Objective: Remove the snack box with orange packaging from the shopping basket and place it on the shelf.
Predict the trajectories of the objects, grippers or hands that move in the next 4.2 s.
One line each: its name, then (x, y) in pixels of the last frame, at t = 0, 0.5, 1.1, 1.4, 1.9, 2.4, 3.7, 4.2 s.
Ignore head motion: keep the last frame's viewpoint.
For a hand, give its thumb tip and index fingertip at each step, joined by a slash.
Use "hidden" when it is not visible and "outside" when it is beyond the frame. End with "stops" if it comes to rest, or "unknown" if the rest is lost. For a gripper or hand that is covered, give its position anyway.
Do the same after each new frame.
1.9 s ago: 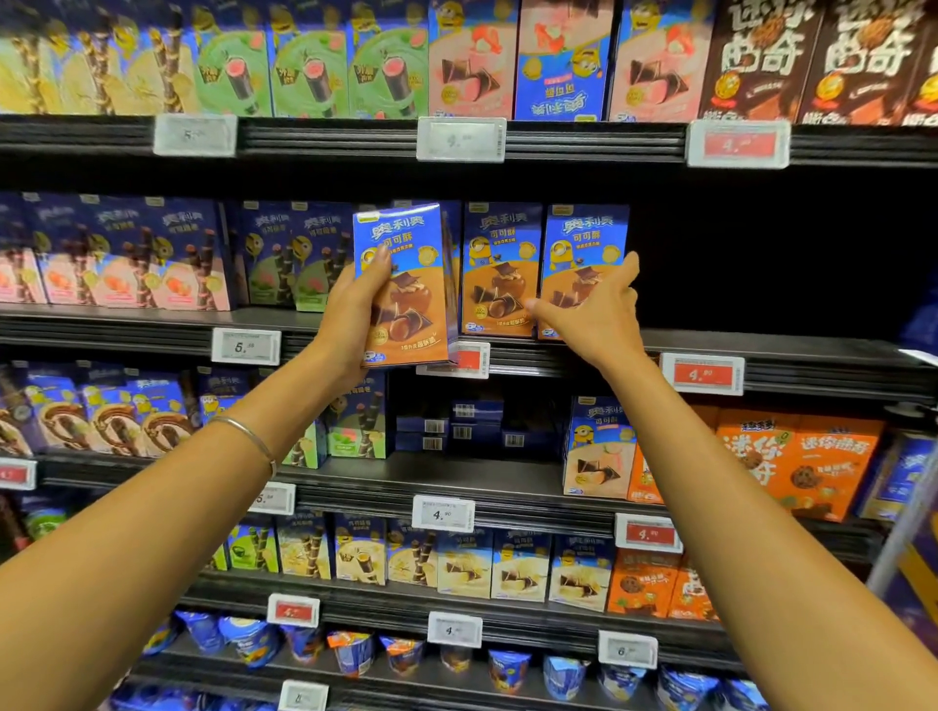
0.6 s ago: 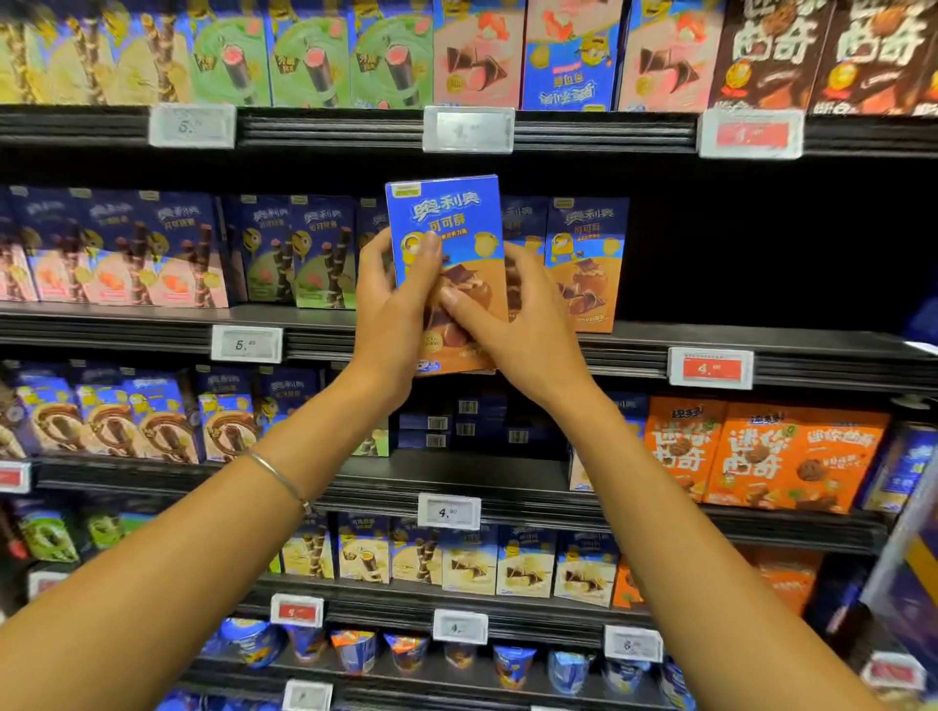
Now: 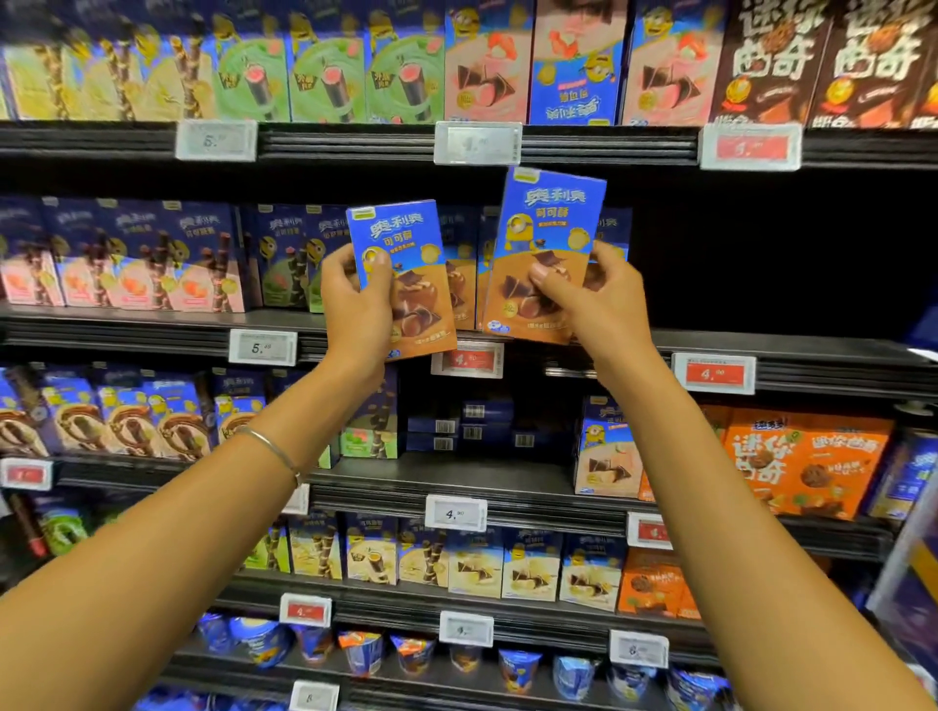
blue and orange Oreo box: (539, 257) (496, 272) (478, 271) (487, 273) (472, 271) stops
blue and orange Oreo box: (403, 280) (388, 280) (405, 288) (425, 272) (577, 261) (568, 275) (552, 273) (551, 274)
left hand: (375, 253)/(366, 251) (358, 253)/(348, 254) (375, 258)/(366, 260) (397, 247)/(387, 241) (481, 264)/(414, 226) (488, 303)/(391, 253) (495, 294)/(409, 260) (497, 294)/(401, 258)
right hand: (535, 269)/(559, 249) (485, 277)/(529, 263) (464, 281)/(513, 267) (496, 276)/(505, 280) (584, 283)/(615, 266) (575, 292)/(609, 277) (554, 293)/(607, 276) (555, 296)/(606, 275)

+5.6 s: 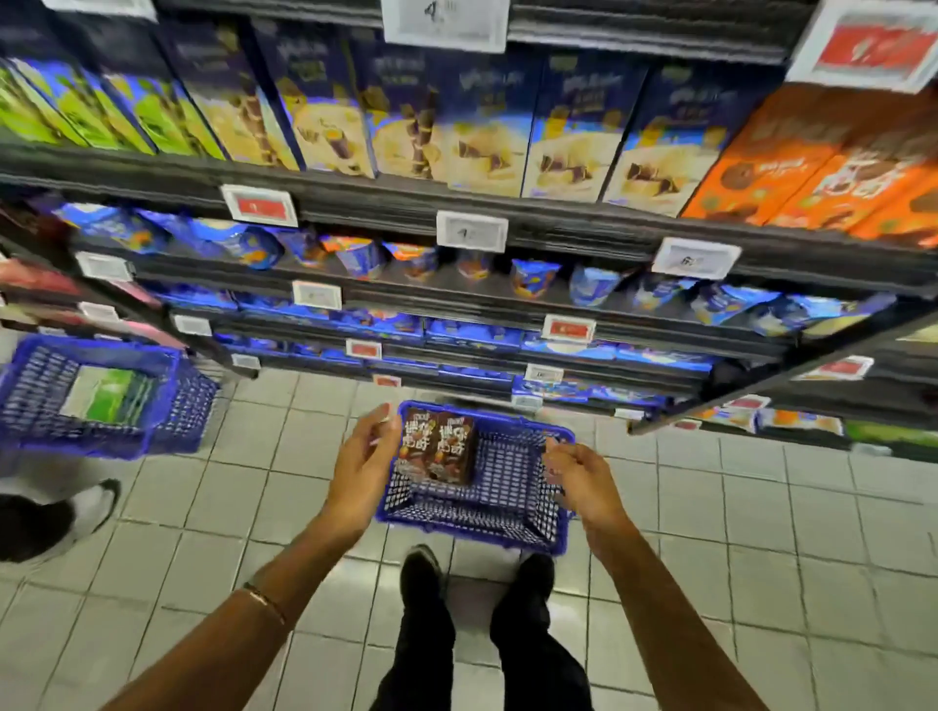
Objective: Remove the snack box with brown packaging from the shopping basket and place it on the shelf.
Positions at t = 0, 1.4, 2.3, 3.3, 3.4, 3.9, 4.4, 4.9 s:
brown mini cookie box: (453, 447) (458, 444) (443, 430) (439, 443) (435, 427) (430, 428) (428, 433) (420, 422)
brown mini cookie box: hidden hidden (448, 461) (462, 428) (457, 426) (452, 417) (451, 419) (441, 415)
brown mini cookie box: hidden hidden hidden (452, 477) (452, 477) (451, 458) (459, 459) (485, 433)
left hand: (395, 421)/(397, 408) (422, 413)/(437, 418) (441, 415)/(450, 429) (452, 414)/(464, 421) (460, 420)/(455, 413) (451, 415)/(444, 409) (449, 414)/(450, 411) (438, 407)/(434, 404)
right hand: (547, 447)/(542, 457) (458, 439)/(465, 438) (449, 452)/(461, 447) (466, 431)/(464, 427) (464, 433)/(463, 426) (457, 449)/(468, 454) (461, 462)/(476, 456) (487, 444)/(497, 435)

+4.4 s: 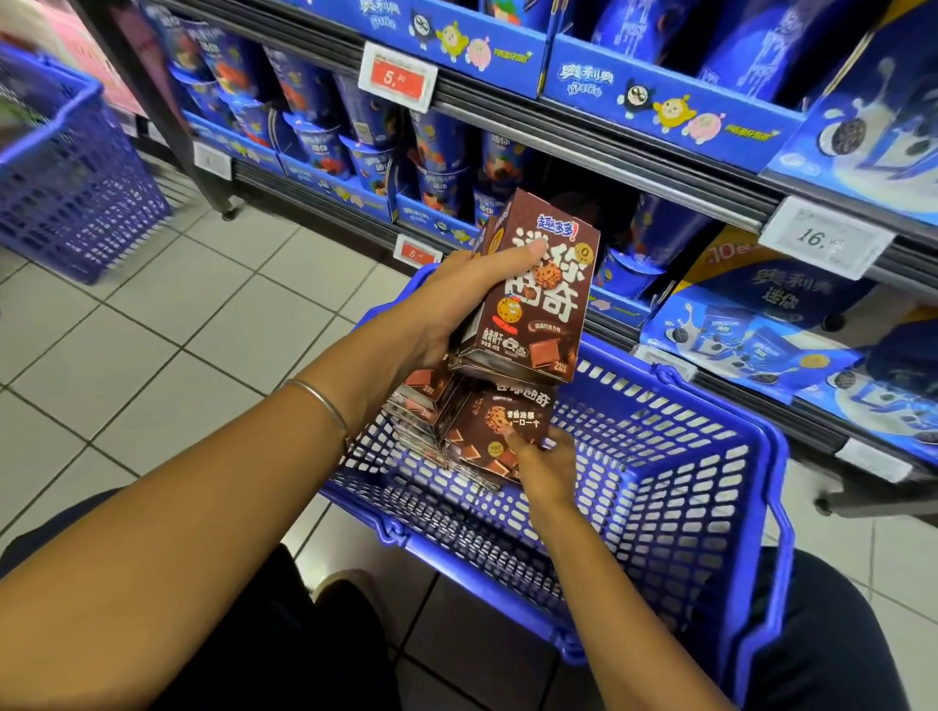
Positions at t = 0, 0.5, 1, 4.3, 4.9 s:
brown mini cookie box: (469, 311) (458, 282) (462, 282) hidden hidden
brown mini cookie box: (535, 287) (514, 272) (517, 276) hidden hidden
brown mini cookie box: (498, 427) (591, 366) (632, 288) hidden hidden
left hand: (542, 257)/(534, 279) (523, 228)/(503, 255) (523, 228)/(522, 260) unknown
right hand: (504, 428)/(536, 430) (593, 387)/(618, 379) (641, 304)/(627, 302) unknown

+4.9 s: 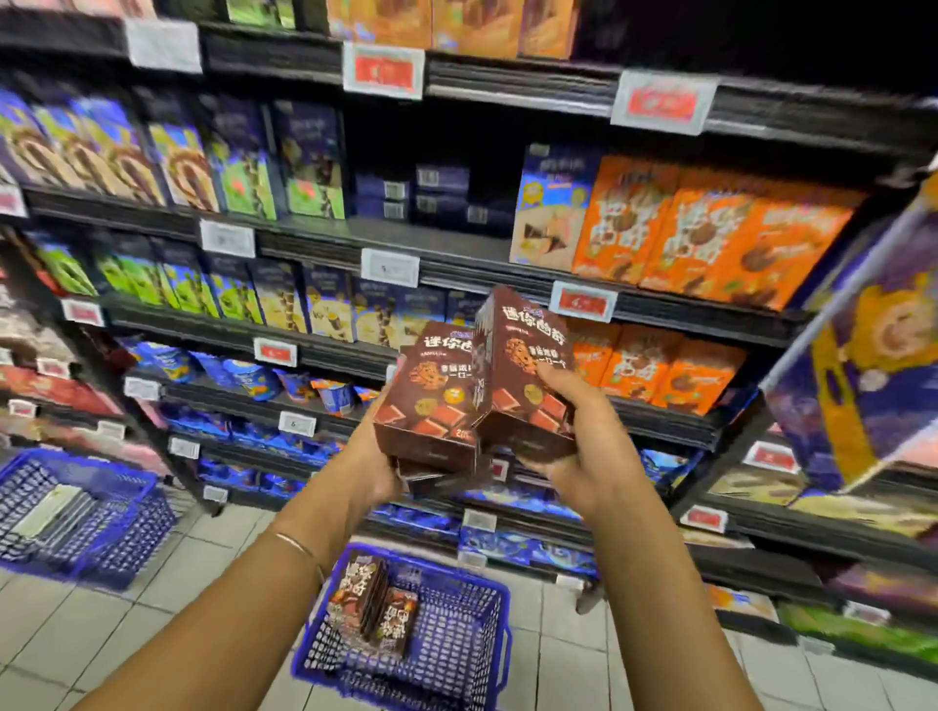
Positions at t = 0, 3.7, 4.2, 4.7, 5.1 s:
brown mini cookie box: (428, 485) hidden (554, 201) hidden hidden
brown mini cookie box: (431, 468) hidden (535, 119) outside outside
brown mini cookie box: (435, 388) hidden outside outside outside
brown mini cookie box: (526, 369) outside outside hidden hidden

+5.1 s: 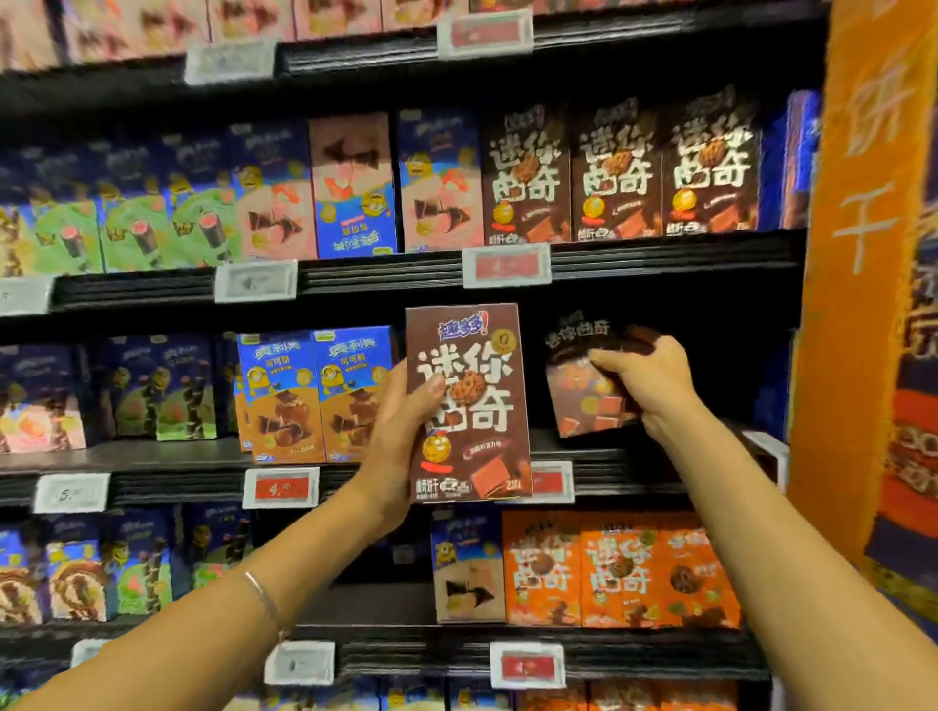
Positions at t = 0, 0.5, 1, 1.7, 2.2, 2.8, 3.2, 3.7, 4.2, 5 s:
brown mini cookie box: hidden hidden hidden (459, 370) (477, 379) (484, 385) (491, 380) (490, 381) (484, 385) (483, 385)
brown mini cookie box: (469, 402) (510, 385) (499, 388) (513, 383) (601, 359) (648, 366) (637, 362) (631, 359) (626, 357) (622, 356)
brown mini cookie box: (592, 374) (578, 366) (563, 365) stops
left hand: (453, 393)/(450, 372) (500, 374)/(489, 355) (489, 376)/(475, 359) (485, 360)/(469, 347) (463, 360)/(448, 351) (469, 364)/(452, 352) (476, 360)/(459, 347) (476, 361)/(458, 350) (471, 364)/(453, 355) (469, 364)/(454, 353)
right hand: (588, 358)/(613, 341) (593, 354)/(610, 329) (569, 368)/(596, 343) (548, 356)/(544, 366) (627, 334)/(621, 345) (678, 367)/(680, 360) (664, 372)/(672, 366) (579, 370)/(681, 321) (575, 372)/(668, 326) (563, 367)/(666, 330)

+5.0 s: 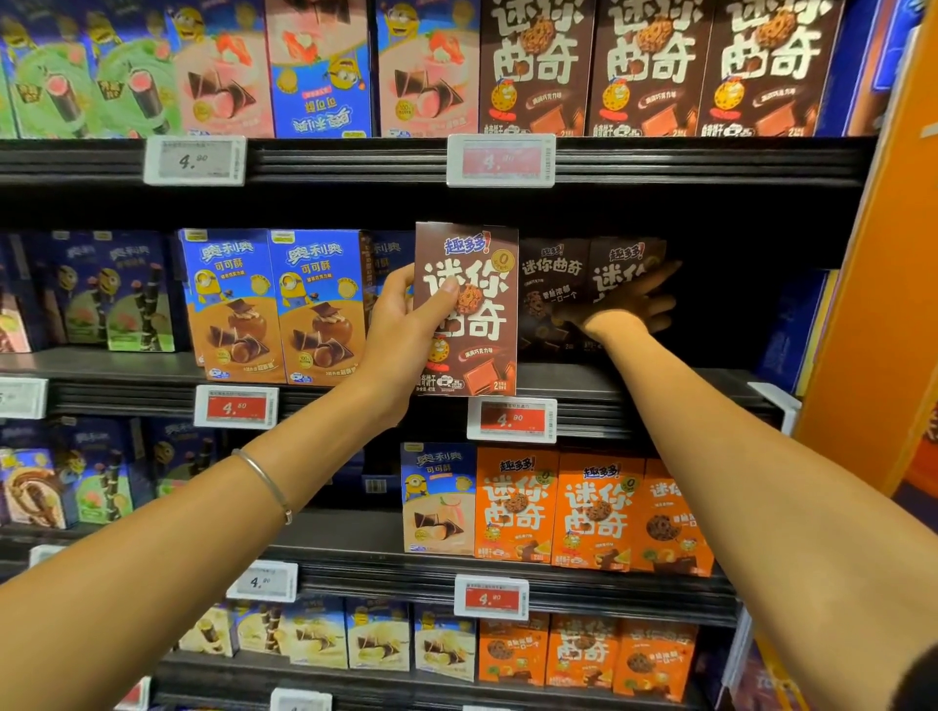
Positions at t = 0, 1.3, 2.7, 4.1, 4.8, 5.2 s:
brown mini cookie box: (466, 309) (485, 304) (478, 305) hidden hidden hidden
left hand: (450, 282)/(435, 271) (468, 278)/(451, 265) (484, 327)/(515, 220) outside outside outside
right hand: (560, 301)/(679, 267) (578, 247)/(594, 263) (572, 307)/(676, 285) outside/(448, 693) outside outside

